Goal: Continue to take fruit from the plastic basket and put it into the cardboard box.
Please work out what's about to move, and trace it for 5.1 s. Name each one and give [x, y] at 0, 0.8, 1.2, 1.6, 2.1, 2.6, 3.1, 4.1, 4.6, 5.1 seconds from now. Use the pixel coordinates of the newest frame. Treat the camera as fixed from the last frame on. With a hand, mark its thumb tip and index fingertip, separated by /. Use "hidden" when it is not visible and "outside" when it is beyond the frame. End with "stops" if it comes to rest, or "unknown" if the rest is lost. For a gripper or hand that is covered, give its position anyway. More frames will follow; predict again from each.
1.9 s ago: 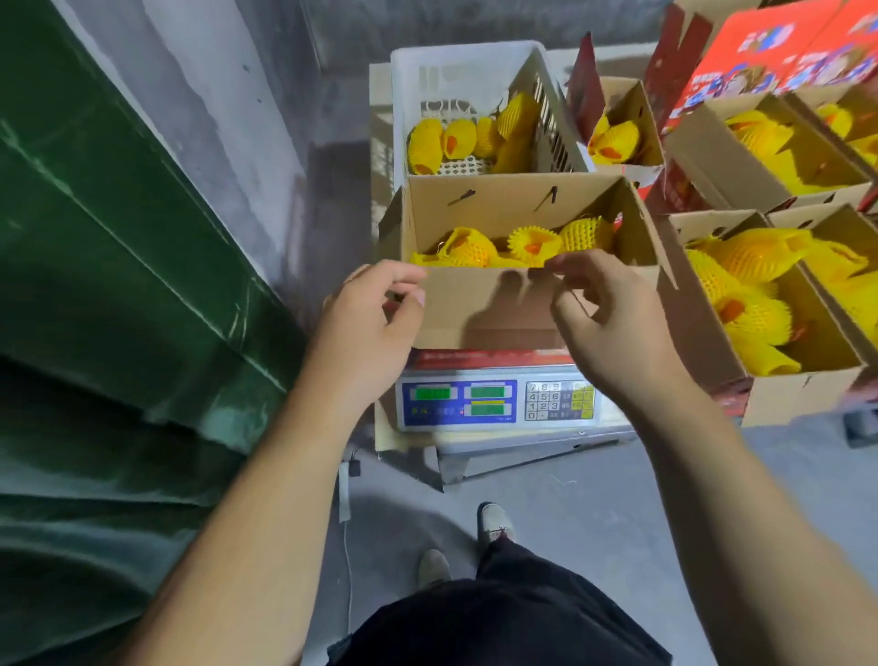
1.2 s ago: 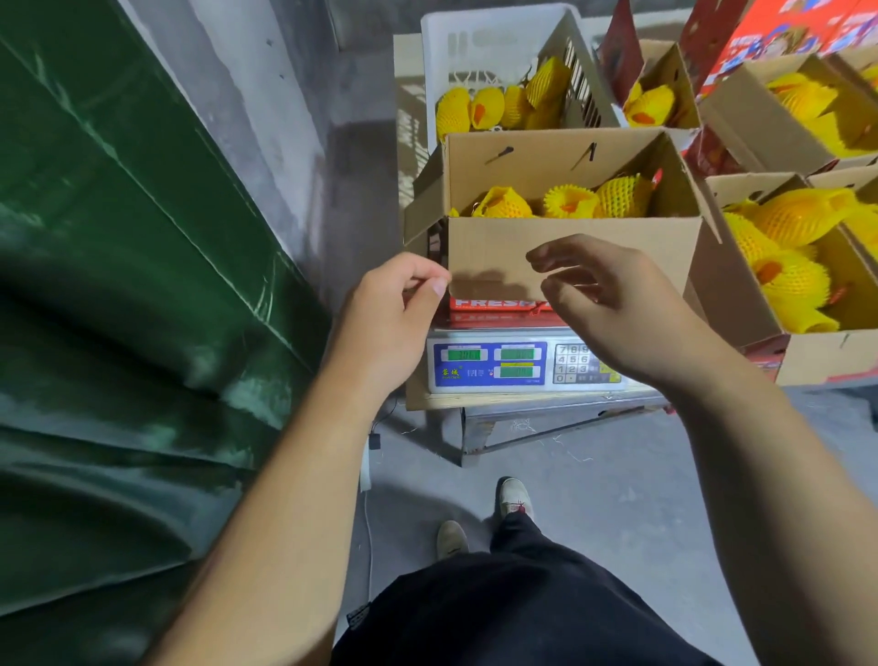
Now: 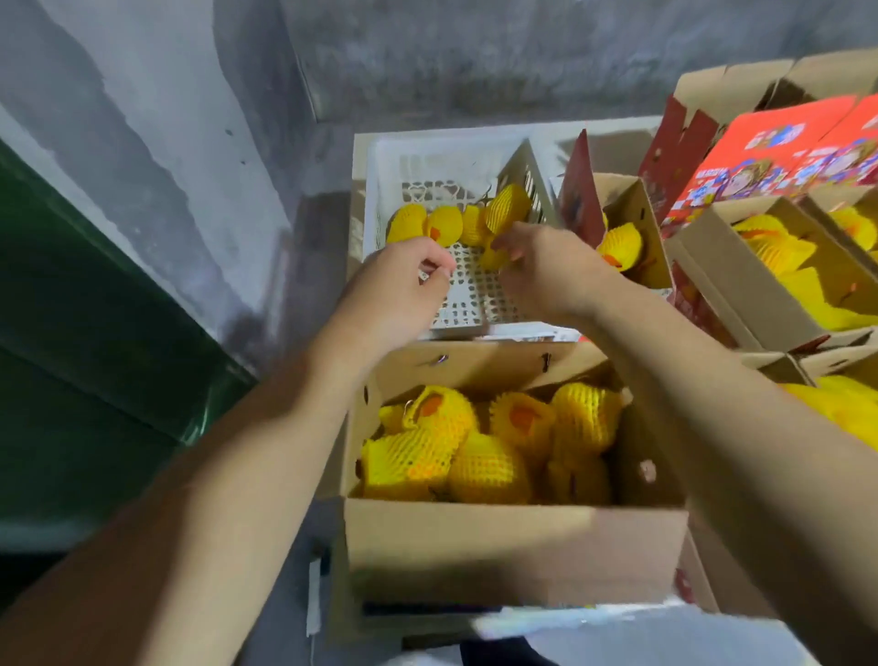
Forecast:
fruit in yellow foam net: [508, 207] [507, 211] [450, 216] [446, 234] [409, 383] [455, 412] [431, 438] [430, 465] [536, 358] [489, 391]
left hand: [444, 265]/[458, 265] [434, 264]/[444, 263] [461, 218]/[424, 220] [446, 207]/[439, 187] [417, 393]/[409, 359] [412, 422]/[421, 391] [392, 557]/[368, 453] [332, 651]/[307, 520] [304, 568]/[317, 517] [324, 600]/[348, 557]
right hand: [510, 269]/[495, 242] [514, 243]/[494, 201] [449, 242]/[455, 196] [429, 291]/[452, 219] [390, 456]/[401, 371] [466, 408]/[443, 402] [390, 493]/[393, 456] [382, 579]/[372, 518] [493, 449]/[529, 354] [363, 636]/[360, 507]

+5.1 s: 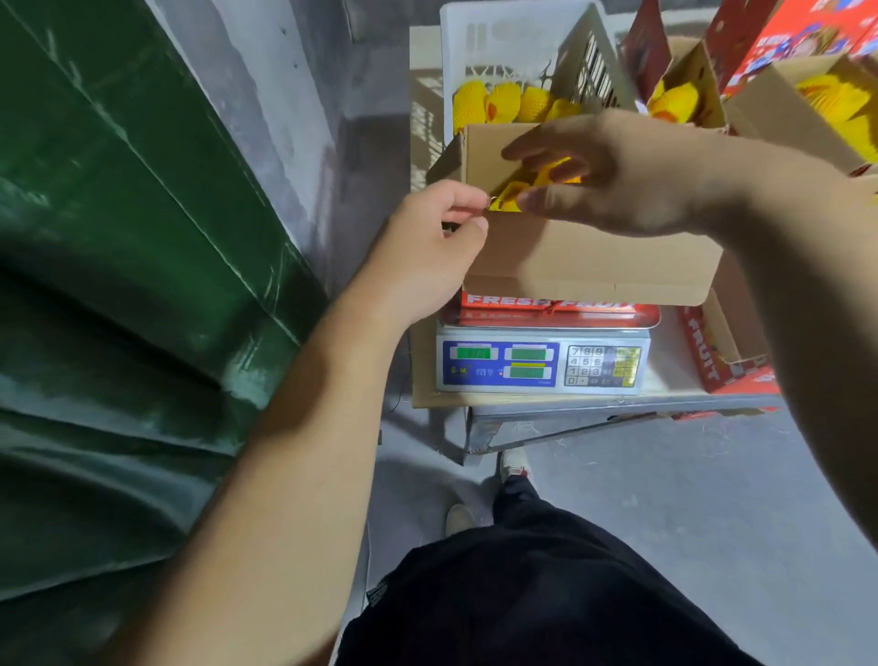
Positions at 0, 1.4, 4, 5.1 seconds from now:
fruit in yellow foam net: [469, 111] [469, 111] [537, 176] [527, 191]
fruit in yellow foam net: [535, 104] [535, 104] [643, 30] [415, 100]
fruit in yellow foam net: [564, 111] [564, 111] hidden [523, 147]
left hand: [478, 219]/[492, 199] [507, 99]/[523, 87] [561, 158]/[532, 89] [441, 137]/[405, 110]
right hand: [519, 204]/[505, 155] [572, 92]/[575, 53] [617, 107]/outside [523, 61]/[487, 121]

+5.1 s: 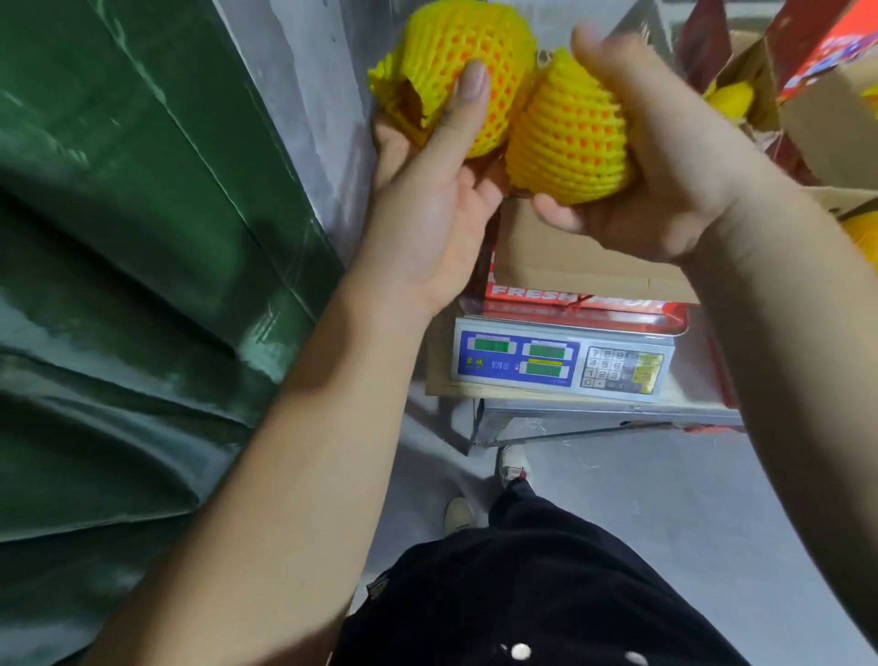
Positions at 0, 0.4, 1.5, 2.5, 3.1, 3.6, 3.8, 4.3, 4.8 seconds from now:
fruit in yellow foam net: [458, 76] [465, 123] [532, 133] [575, 129] outside [613, 96] [570, 130] [534, 174] [542, 189]
fruit in yellow foam net: [569, 132] [671, 190] hidden [661, 193] [689, 188] stops
left hand: [482, 117]/[446, 86] [494, 140]/[454, 105] [547, 146]/[522, 122] [613, 93]/[552, 91] [749, 74]/[701, 2] [598, 139]/[582, 81] [540, 191]/[516, 107] [497, 247]/[490, 144] [513, 260]/[489, 162]
right hand: [577, 40]/[531, 103] [616, 231]/[642, 222] unknown

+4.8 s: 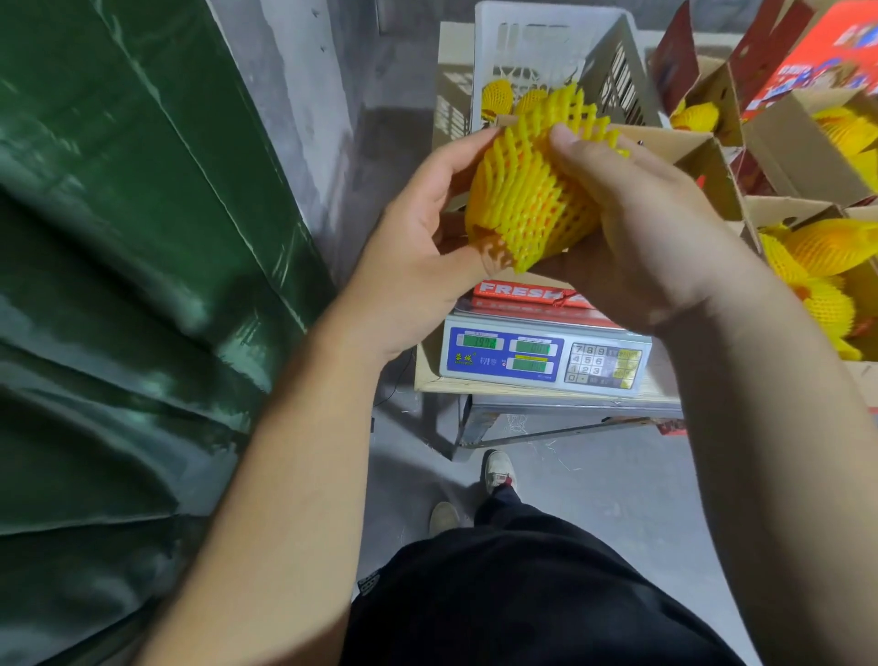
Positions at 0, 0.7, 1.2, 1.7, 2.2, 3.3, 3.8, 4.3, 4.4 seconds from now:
fruit in yellow foam net: [538, 183] [593, 220] [605, 249] [587, 138] [543, 38] [510, 160] stops
fruit in yellow foam net: [666, 192] [666, 192] [666, 192] [666, 192] [687, 134] [550, 178] [546, 168] [554, 161] [554, 161]
fruit in yellow foam net: hidden hidden hidden hidden hidden [526, 151] [526, 151] [532, 172] [530, 178]
left hand: [512, 247]/[490, 157] [597, 232]/[559, 172] [626, 259]/[582, 194] [614, 152]/[576, 79] [573, 21]/outside [530, 190]/[520, 181] [497, 204]/[500, 192] [518, 210]/[523, 188] [515, 211]/[522, 189]
right hand: [546, 149]/[518, 154] [631, 185]/[614, 180] [640, 223]/[605, 214] [653, 105]/[633, 129] [670, 156]/[640, 138] [546, 196]/[526, 184] [535, 189]/[524, 178] [517, 115]/[514, 85] [509, 122]/[503, 76]

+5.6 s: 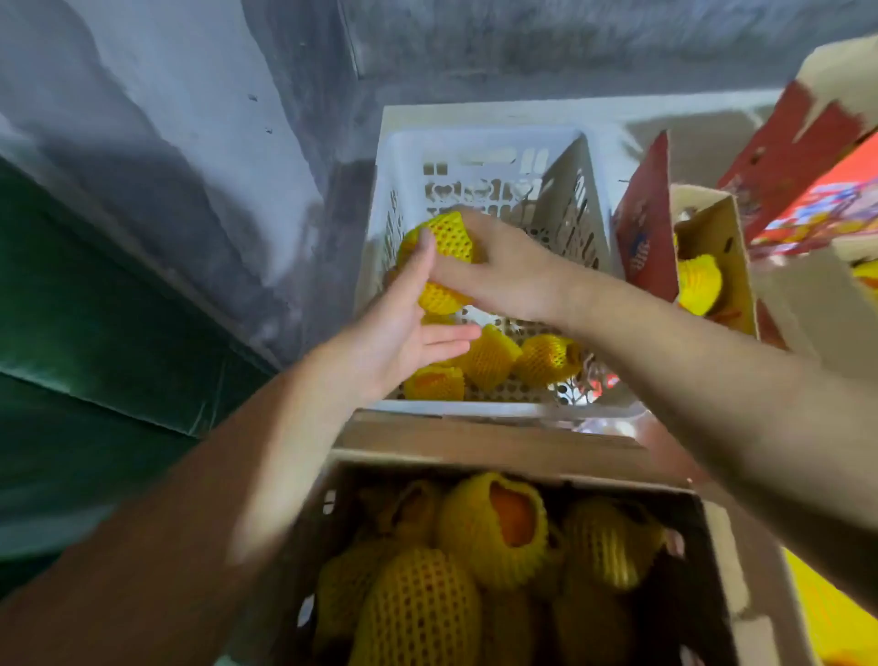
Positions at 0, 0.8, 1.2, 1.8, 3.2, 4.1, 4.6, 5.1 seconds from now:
fruit in yellow foam net: [439, 261] [574, 627] stops
fruit in yellow foam net: [486, 252] [486, 252] [486, 252] [486, 252] [486, 252] [486, 252] [501, 289] [503, 311]
fruit in yellow foam net: [547, 360] [547, 360] [547, 360] [547, 360] [547, 360] [534, 360] [541, 378] [541, 378]
left hand: [431, 218]/[427, 248] outside outside outside [455, 485]/[467, 474] [477, 373]/[476, 358] [477, 367]/[469, 351] [470, 370]/[462, 352]
right hand: [417, 253]/[434, 249] outside outside outside [579, 427]/[566, 409] [539, 390]/[522, 335] [517, 328]/[494, 266] [523, 338]/[510, 292]

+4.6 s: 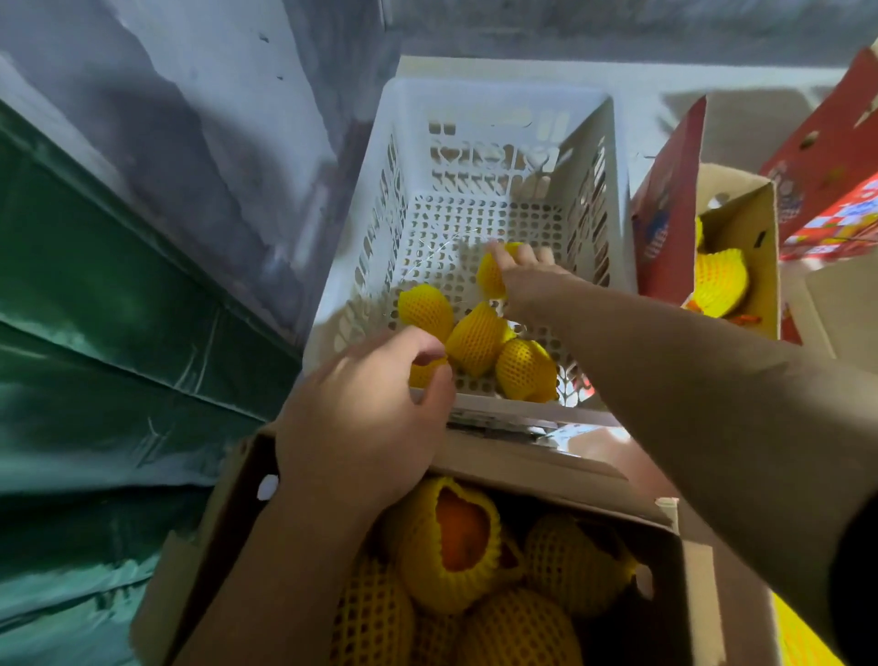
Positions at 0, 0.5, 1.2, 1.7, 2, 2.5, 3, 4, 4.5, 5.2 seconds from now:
fruit in yellow foam net: [446, 544] [446, 544] [446, 544] [446, 544] [446, 544] [446, 544] [446, 544] [446, 544] [446, 544] [406, 550]
fruit in yellow foam net: [370, 614] [370, 614] [370, 614] [370, 614] [370, 614] [370, 614] [370, 614] [370, 614] [370, 614] [291, 608]
fruit in yellow foam net: [502, 269] [500, 294] [504, 303] stops
fruit in yellow foam net: [427, 371] [427, 371] [432, 340] [436, 315] [474, 458] [555, 574] [593, 525] stops
left hand: [446, 357]/[442, 337] [439, 360]/[435, 337] [419, 351]/[421, 336] [457, 352]/[421, 288] outside/[336, 450] outside outside outside outside outside/[289, 558]
right hand: [514, 313]/[496, 243] [519, 325]/[511, 273] [427, 372]/[424, 357] [405, 316]/[404, 336] [421, 589]/[366, 501] outside/[508, 619] outside outside outside [426, 577]/[411, 507]

